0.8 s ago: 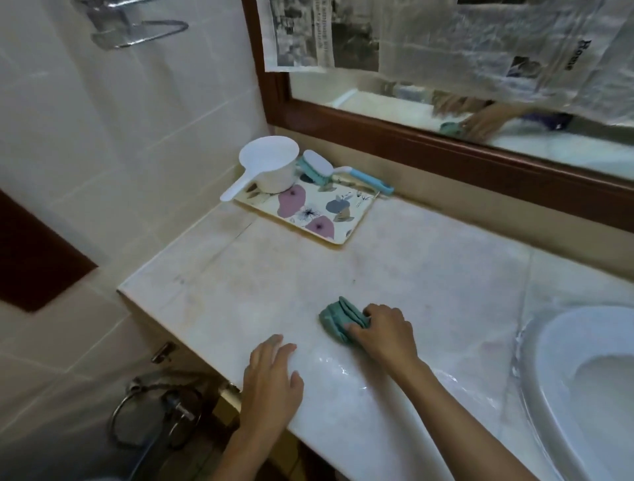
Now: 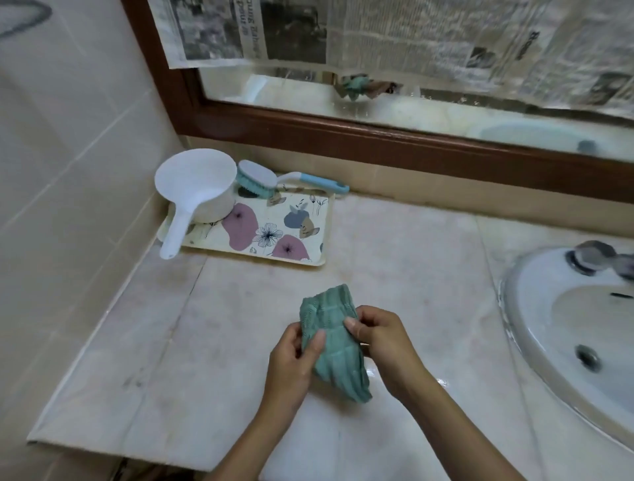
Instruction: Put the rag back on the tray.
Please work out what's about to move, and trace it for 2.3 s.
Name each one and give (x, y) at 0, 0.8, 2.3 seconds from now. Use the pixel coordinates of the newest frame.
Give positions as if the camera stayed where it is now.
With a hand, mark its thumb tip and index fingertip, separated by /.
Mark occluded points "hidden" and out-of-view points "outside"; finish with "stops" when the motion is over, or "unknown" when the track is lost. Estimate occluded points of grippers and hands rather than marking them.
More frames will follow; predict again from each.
green cloth rag: (335, 342) (308, 332) (280, 232)
left hand: (327, 331)/(321, 325) (283, 315)/(289, 299) (252, 328)/(245, 302)
right hand: (345, 322)/(348, 332) (301, 339)/(296, 318) (257, 247)/(266, 230)

